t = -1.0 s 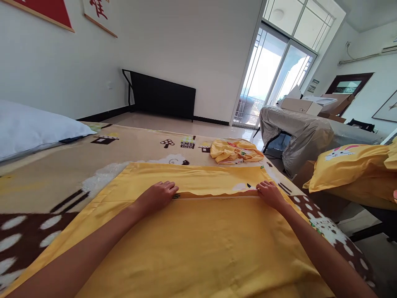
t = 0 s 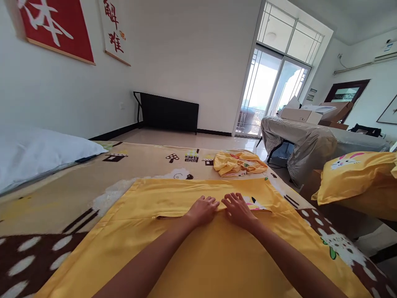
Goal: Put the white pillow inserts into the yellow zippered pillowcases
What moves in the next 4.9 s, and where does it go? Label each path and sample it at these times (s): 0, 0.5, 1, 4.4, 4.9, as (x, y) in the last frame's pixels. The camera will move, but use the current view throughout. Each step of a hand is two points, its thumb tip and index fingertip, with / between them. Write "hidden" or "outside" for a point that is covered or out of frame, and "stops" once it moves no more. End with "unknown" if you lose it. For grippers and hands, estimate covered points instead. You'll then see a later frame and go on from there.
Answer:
yellow zippered pillowcase: (211, 240) (215, 210) (230, 209) (231, 259) (231, 259)
white pillow insert: (38, 155) (38, 155) (38, 155) (186, 76) (278, 115)
left hand: (214, 211)/(217, 207) (220, 201)/(221, 189) (217, 191)/(216, 189) (52, 23)/(115, 83) (177, 179)/(203, 189)
right hand: (228, 211)/(224, 207) (219, 224)/(216, 221) (209, 266)/(215, 252) (281, 66)/(279, 75) (333, 46)/(319, 64)

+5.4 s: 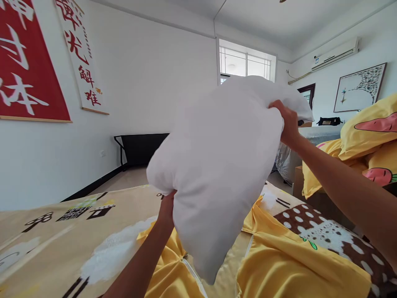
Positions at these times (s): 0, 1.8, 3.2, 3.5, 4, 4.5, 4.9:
white pillow insert: (223, 161) (252, 186) (251, 178) (243, 178) (238, 195) (233, 193) (235, 191)
left hand: (180, 186)/(181, 183) (199, 189)/(198, 191) (184, 197)/(188, 201) (198, 187)/(201, 180) (215, 190)/(206, 181) (200, 187)/(200, 195) (195, 184)/(197, 190)
right hand: (271, 119)/(268, 116) (215, 187)/(208, 186) (215, 191)/(213, 195) (231, 165)/(235, 165) (219, 189)/(219, 189) (217, 202)/(203, 182) (217, 193)/(213, 182)

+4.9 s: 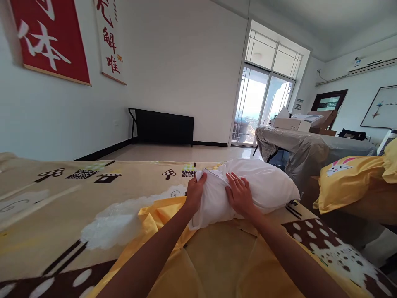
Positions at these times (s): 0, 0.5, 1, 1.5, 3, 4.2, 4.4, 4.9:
yellow zippered pillowcase: (223, 257) (223, 257) (223, 257) (222, 253) outside outside outside outside
white pillow insert: (251, 189) (262, 189) (260, 196) (285, 160) (275, 219) (277, 217) (278, 216) (276, 210)
left hand: (209, 172)/(209, 178) (240, 173)/(240, 179) (228, 182)/(225, 178) (250, 294)/(249, 265) (202, 221)/(203, 214) (195, 211)/(195, 211) (202, 207)/(199, 210) (207, 192)/(200, 201)
right hand: (229, 186)/(227, 173) (246, 176)/(235, 170) (239, 179)/(242, 191) (282, 137)/(292, 151) (222, 233)/(226, 221) (217, 225)/(224, 219) (216, 229)/(222, 220) (209, 216)/(215, 215)

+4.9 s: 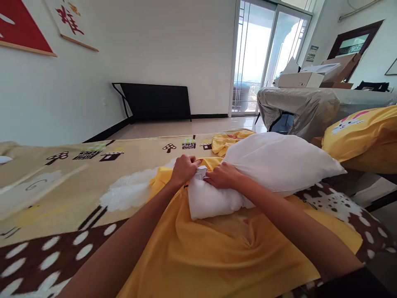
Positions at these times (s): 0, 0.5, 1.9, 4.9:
yellow zippered pillowcase: (223, 244) (222, 247) (209, 257) hidden
white pillow insert: (270, 170) (270, 168) (276, 178) (268, 178)
left hand: (200, 159)/(194, 167) (185, 176)/(187, 173) (177, 171)/(177, 167) unknown
right hand: (204, 180)/(212, 179) (204, 174)/(209, 173) (190, 193)/(190, 184) (196, 214)/(191, 208)

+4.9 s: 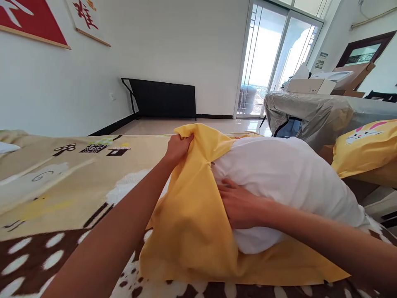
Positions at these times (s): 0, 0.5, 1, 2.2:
yellow zippered pillowcase: hidden (193, 208) (198, 224) (197, 211)
white pillow insert: (285, 186) (275, 186) (275, 179) (275, 179)
right hand: (213, 221)/(206, 213) (215, 227)/(193, 223) (200, 207)/(198, 203) (191, 188)/(187, 167)

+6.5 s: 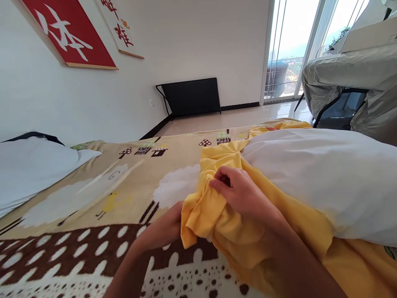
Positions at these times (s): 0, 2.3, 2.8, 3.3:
yellow zippered pillowcase: (261, 228) (248, 226) (262, 213) (257, 228)
right hand: (209, 183)/(218, 190) (228, 183)/(225, 190) (199, 199)/(209, 202) (205, 184)/(212, 188)

